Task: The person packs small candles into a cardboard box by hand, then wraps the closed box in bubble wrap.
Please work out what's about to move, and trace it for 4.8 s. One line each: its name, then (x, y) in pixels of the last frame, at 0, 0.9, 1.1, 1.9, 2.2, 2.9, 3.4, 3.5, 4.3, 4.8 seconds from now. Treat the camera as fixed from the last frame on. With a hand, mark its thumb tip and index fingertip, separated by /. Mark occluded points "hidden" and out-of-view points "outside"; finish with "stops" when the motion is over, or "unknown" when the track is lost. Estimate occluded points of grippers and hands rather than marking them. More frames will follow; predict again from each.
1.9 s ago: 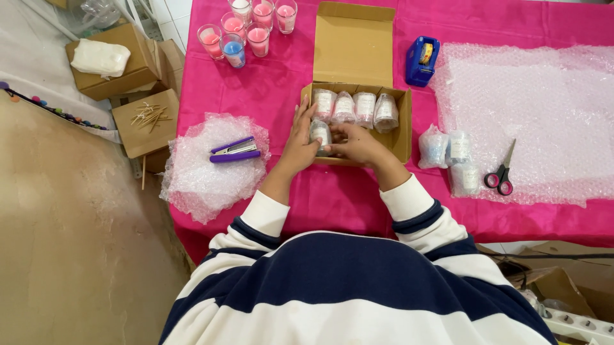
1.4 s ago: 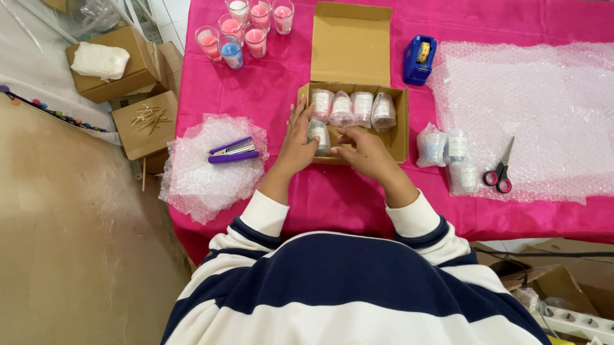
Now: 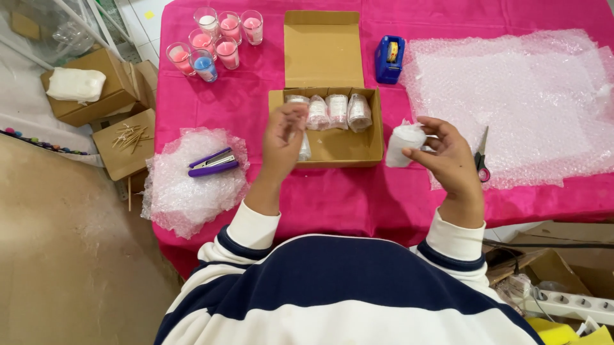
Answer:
bubble-wrapped white candle: (404, 145) (342, 127) (332, 107) (330, 108) (318, 102) (312, 138) (309, 135) (308, 135) (312, 141) (312, 141)
bubble-wrapped blue candle: (409, 141) (409, 141) (409, 141) (409, 141) (409, 141) (409, 141) (409, 141) (409, 141) (408, 140) (410, 127)
left hand: (303, 122)/(303, 108) (344, 148)/(337, 120) (326, 122)/(320, 100) (320, 106)/(323, 107) (319, 109)/(313, 101) (301, 129)/(304, 113) (303, 133)/(308, 118) (303, 133)/(307, 119) (299, 131)/(304, 116) (301, 119)/(310, 104)
right hand: (402, 153)/(419, 119) (349, 140)/(360, 117) (366, 120)/(382, 84) (348, 111)/(354, 87) (336, 98)/(337, 89) (321, 137)/(330, 130) (322, 132)/(337, 126) (320, 134)/(337, 127) (403, 145)/(427, 129) (406, 137)/(430, 117)

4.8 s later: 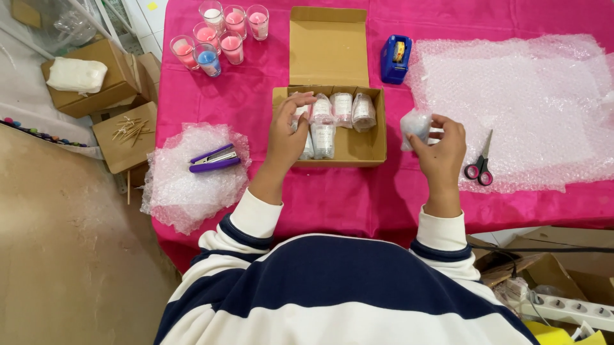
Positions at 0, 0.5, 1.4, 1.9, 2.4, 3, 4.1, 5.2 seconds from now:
bubble-wrapped blue candle: (415, 127) (368, 112) (356, 93) (357, 108) (339, 108) (347, 103) (343, 139) (349, 137)
left hand: (305, 116)/(316, 101) (355, 138)/(352, 112) (353, 107)/(340, 85) (322, 113)/(327, 102) (329, 110)/(327, 104) (330, 114)/(333, 105) (322, 128)/(328, 112) (347, 153)/(350, 140)
right hand: (411, 137)/(435, 118) (358, 124)/(390, 101) (360, 104)/(375, 80) (355, 117)/(375, 100) (351, 117)/(340, 93) (340, 121)/(364, 77) (352, 159)/(342, 122) (403, 136)/(422, 111)

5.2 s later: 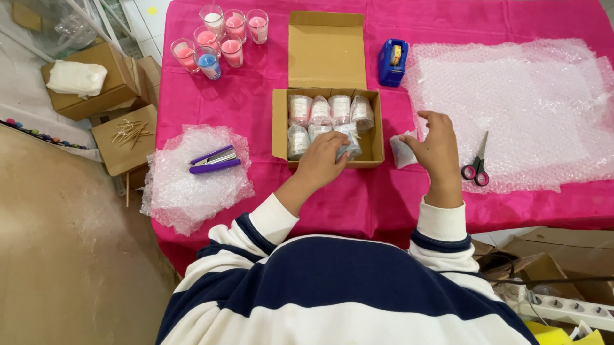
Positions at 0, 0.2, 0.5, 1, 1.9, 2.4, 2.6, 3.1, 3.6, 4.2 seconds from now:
bubble-wrapped blue candle: (348, 140) (348, 141) (347, 142) (352, 152) (352, 152) (350, 145) (344, 137) stops
bubble-wrapped blue candle: (404, 149) (407, 147) (408, 141) (377, 119) (364, 118) (371, 123) (380, 125) (366, 142) stops
left hand: (346, 155)/(349, 143) (345, 156)/(348, 145) (344, 152)/(349, 141) (366, 139)/(366, 120) (347, 108)/(359, 116) (347, 147)/(353, 137) (360, 162)/(363, 148) (353, 173)/(350, 157) (351, 177)/(350, 155) (353, 179)/(351, 155)
right hand: (401, 139)/(420, 114) (400, 156)/(420, 136) (402, 149)/(419, 133) (375, 135)/(392, 115) (368, 129)/(367, 97) (370, 124)/(381, 101) (379, 123)/(384, 105) (365, 139)/(367, 127) (366, 132)/(369, 125) (366, 133)/(372, 123)

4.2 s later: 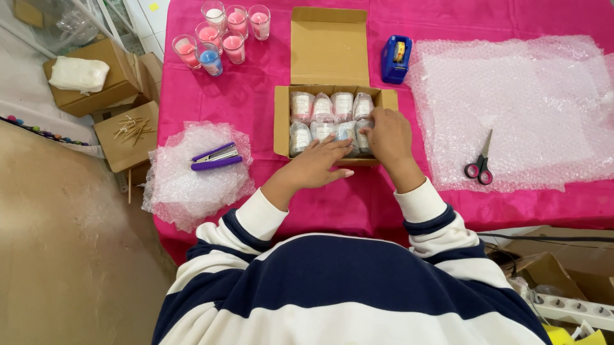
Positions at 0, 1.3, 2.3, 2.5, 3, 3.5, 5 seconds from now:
left hand: (352, 174)/(351, 151) (297, 117)/(285, 99) (290, 84)/(285, 84) (291, 83)/(289, 82) (290, 84)/(284, 79) (291, 84)/(290, 79) (286, 77)/(298, 78)
right hand: (366, 129)/(373, 118) (380, 117)/(385, 103) (383, 92)/(383, 87) (376, 89)/(377, 82) (375, 91)/(375, 80) (373, 91)/(372, 78) (381, 107)/(372, 94)

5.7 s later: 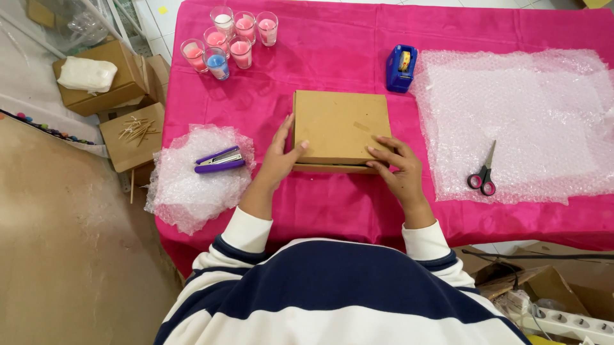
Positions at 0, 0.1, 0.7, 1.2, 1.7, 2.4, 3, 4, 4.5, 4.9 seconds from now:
cardboard box with hinged lid: (342, 130) (341, 130) (339, 130) (341, 129) (342, 83) stops
black and pink scissors: (485, 172) (485, 172) (485, 172) (485, 172) (485, 172) (485, 172) (491, 163) (376, 182) (356, 172) (406, 158)
bubble wrap sheet: (515, 125) (515, 125) (515, 125) (515, 125) (515, 125) (515, 125) (521, 122) (433, 128) (385, 96) (381, 104)
left hand: (305, 145)/(292, 115) (307, 151)/(293, 119) (306, 159)/(282, 122) (301, 147)/(288, 123) (304, 96)/(294, 76) (301, 97)/(291, 76) (301, 96)/(291, 76) (354, 144)/(370, 150) (338, 157)/(335, 145) (325, 154)/(321, 139)
right hand: (368, 162)/(371, 147) (367, 162)/(370, 148) (366, 165)/(364, 155) (385, 149)/(387, 136) (386, 100)/(389, 89) (459, 142)/(483, 133) (482, 167)/(489, 164) (374, 165)/(382, 154) (345, 181)/(345, 156) (395, 167)/(397, 149)

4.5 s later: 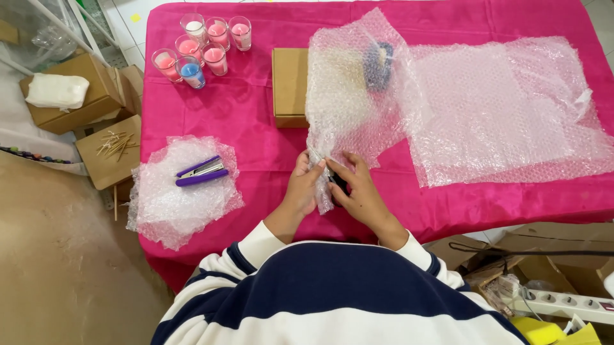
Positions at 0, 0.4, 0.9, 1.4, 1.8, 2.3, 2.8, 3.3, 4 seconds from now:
cardboard box with hinged lid: (318, 86) (318, 86) (318, 86) (318, 86) (318, 86) (318, 86) (331, 81) (424, 88) (439, 109)
black and pink scissors: (337, 178) (386, 159) (475, 149) (475, 160) stops
bubble wrap sheet: (363, 98) (359, 105) (361, 146) (346, 161) (329, 172) stops
left hand: (321, 161)/(317, 149) (308, 158)/(303, 144) (302, 182)/(299, 157) (274, 182)/(276, 158) (269, 113)/(257, 96) (292, 87)/(279, 83) (290, 77)/(285, 75) (384, 79)/(378, 75) (400, 102)/(398, 94)
right hand: (329, 185)/(327, 161) (378, 167)/(379, 149) (463, 154)/(479, 142) (407, 157)/(417, 150) (399, 81)/(404, 70) (363, 87)/(371, 81) (375, 85)/(373, 81) (474, 112)/(472, 105) (481, 132)/(480, 132)

